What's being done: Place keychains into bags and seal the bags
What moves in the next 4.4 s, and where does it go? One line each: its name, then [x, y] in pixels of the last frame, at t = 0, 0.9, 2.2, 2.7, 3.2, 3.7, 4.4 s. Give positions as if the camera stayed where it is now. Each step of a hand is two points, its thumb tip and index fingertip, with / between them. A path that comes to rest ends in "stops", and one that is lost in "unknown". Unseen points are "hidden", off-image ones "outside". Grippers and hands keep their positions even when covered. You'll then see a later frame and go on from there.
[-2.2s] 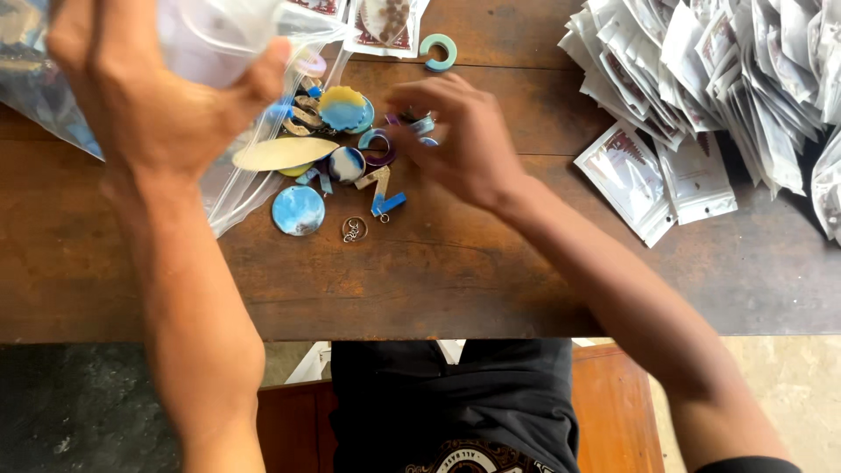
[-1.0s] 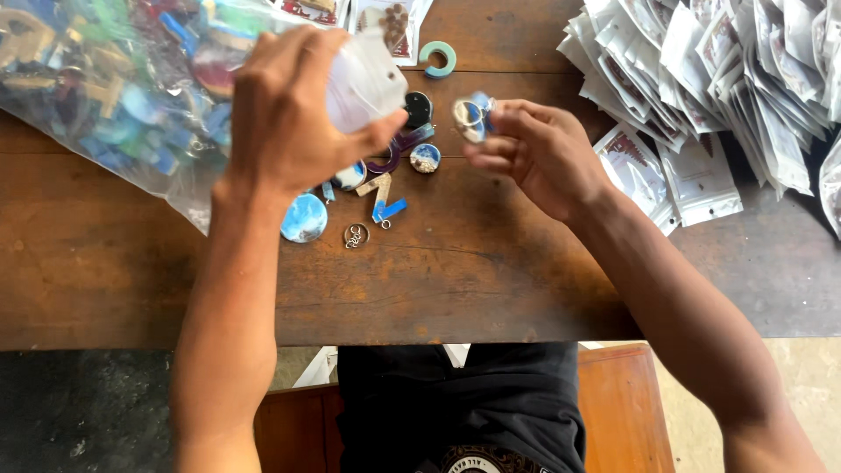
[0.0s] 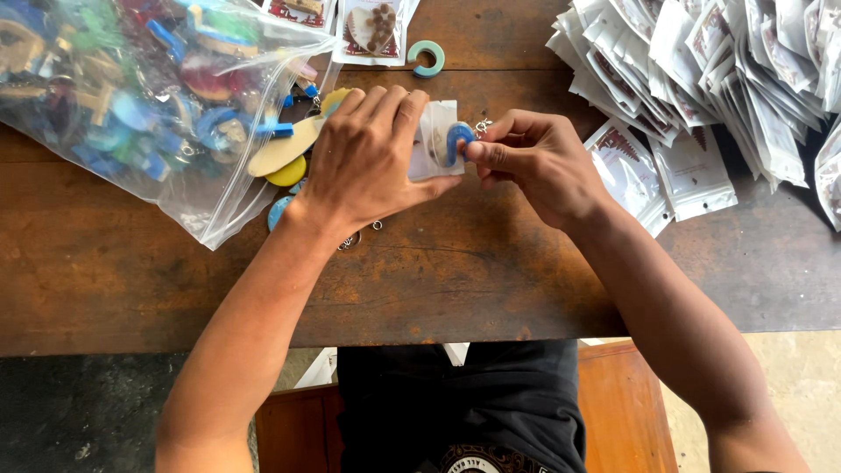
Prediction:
blue letter S keychain: [453, 142] [454, 172] [474, 183] [456, 161] [488, 171] [467, 166] [471, 188]
white printed zip pouch: [427, 141] [448, 172] [458, 186] [456, 162] [454, 175] [453, 172] [454, 181]
left hand: [469, 182]/[420, 104] [477, 206]/[451, 131] [499, 219]/[489, 140] [476, 202]/[469, 116] [446, 185]/[456, 137] [451, 182]/[451, 144] [457, 192]/[453, 150]
right hand: [469, 154]/[480, 152] [466, 182]/[470, 185] [468, 203]/[479, 201] [462, 160]/[471, 181] [489, 181]/[482, 198] [469, 166]/[468, 184] [485, 196]/[474, 192]

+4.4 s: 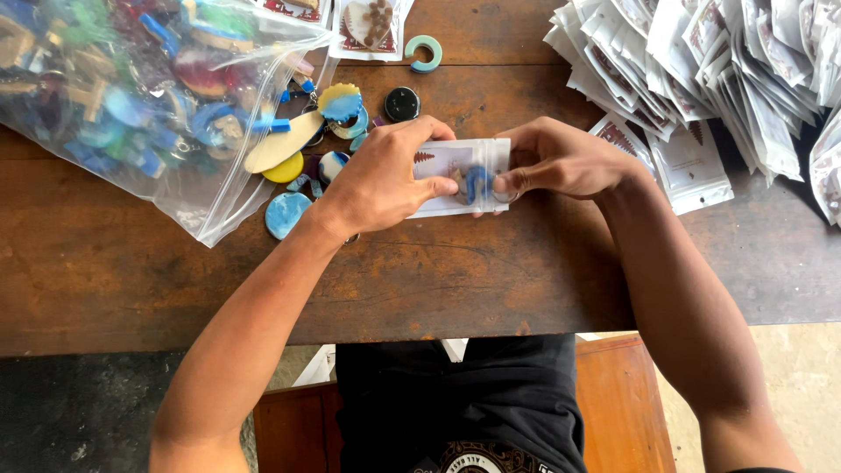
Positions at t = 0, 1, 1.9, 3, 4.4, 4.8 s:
blue letter S keychain: [470, 183] [448, 191] [463, 184] [465, 197] hidden [448, 14]
white printed zip pouch: [453, 176] [471, 185] [468, 158] [470, 180] [429, 24] [448, 23]
mint green letter C keychain: [423, 53] [423, 53] [423, 53] [423, 53] [423, 53] [416, 111]
left hand: [456, 187]/[452, 145] [447, 197]/[468, 143] [463, 151]/[457, 140] [448, 121]/[436, 154] [373, 92]/[381, 76] [382, 98]/[389, 82]
right hand: [485, 191]/[473, 187] [471, 190]/[478, 180] [489, 130]/[491, 141] [467, 134]/[492, 160] [418, 39]/[426, 11] [418, 121]/[410, 102]

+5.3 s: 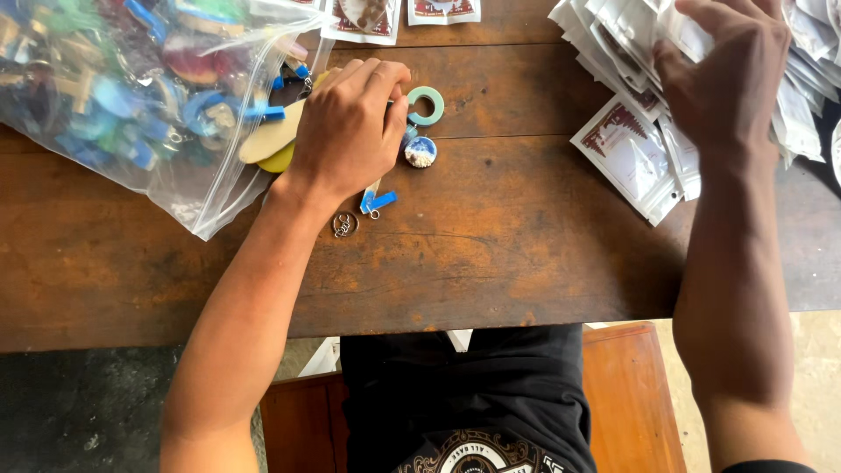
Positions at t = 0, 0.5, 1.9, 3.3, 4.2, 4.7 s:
blue and wood letter Z keychain: [373, 198] [373, 198] hidden [490, 123] [479, 128] [473, 130]
white printed zip pouch: [686, 32] [528, 56] [457, 142] [412, 96] [448, 132] [451, 133]
left hand: [398, 92]/[404, 87] [432, 120]/[437, 71] [492, 199]/[464, 107] [452, 150]/[408, 48] [486, 185]/[451, 86] [487, 186]/[455, 87]
right hand: [657, 40]/[682, 0] [554, 79]/[545, 77] [486, 138]/[498, 159] [512, 154]/[502, 105] [494, 135]/[498, 123] [488, 136]/[494, 127]

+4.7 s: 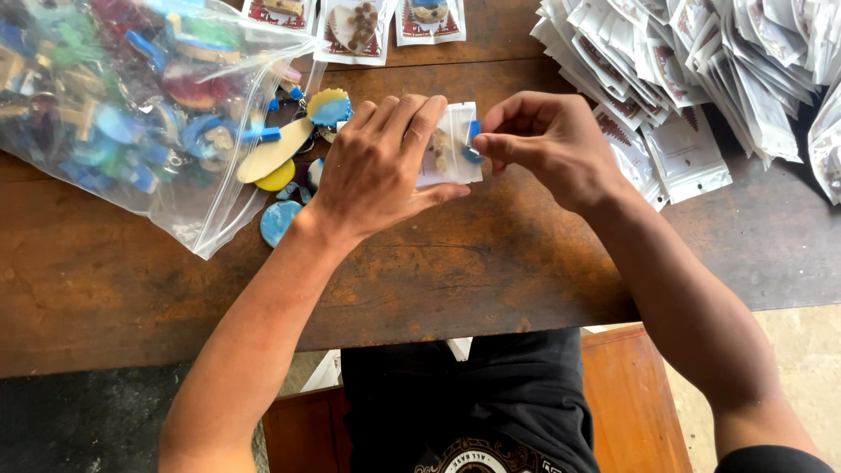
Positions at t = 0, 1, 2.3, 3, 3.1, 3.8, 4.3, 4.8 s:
blue and wood letter Z keychain: [457, 143] [438, 174] [417, 116] [455, 226] [452, 226] [454, 216] [446, 192] [463, 63]
white printed zip pouch: [439, 146] [448, 170] [438, 104] [455, 207] [452, 209] [458, 190] [452, 166] [467, 49]
left hand: [476, 195]/[440, 103] [428, 116]/[404, 69] [415, 124]/[388, 85] [456, 149]/[446, 180] [453, 147]/[448, 176] [454, 141]/[441, 168] [439, 117]/[439, 142] [393, 92]/[390, 83]
right hand: [473, 148]/[479, 139] [459, 180]/[465, 172] [517, 76]/[471, 108] [461, 150]/[476, 176] [462, 144]/[474, 169] [452, 163]/[469, 168] [452, 129]/[465, 138] [485, 90]/[481, 84]

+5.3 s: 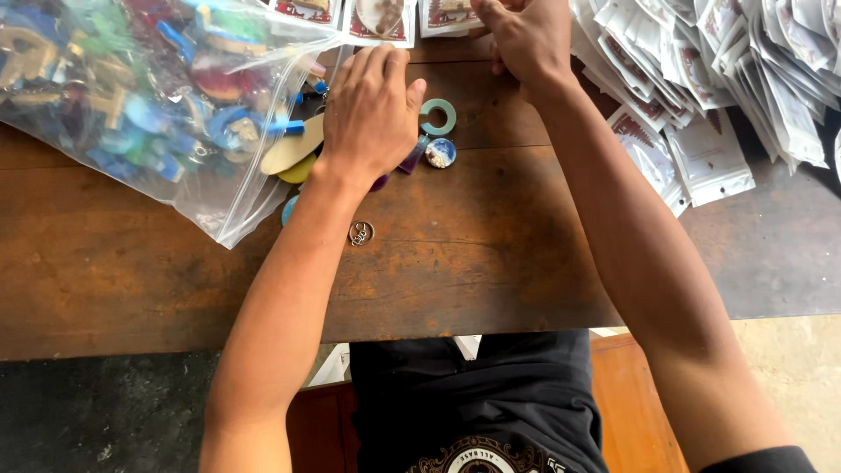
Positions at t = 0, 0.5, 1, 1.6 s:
white printed zip pouch: hidden hidden [642, 26] [436, 108]
left hand: [423, 82]/[406, 66] [434, 90]/[419, 71] [454, 105]/[453, 90] [398, 82]/[455, 38]
right hand: outside/[482, 15] [566, 29]/outside [670, 7]/[655, 18] [498, 151]/[513, 157]

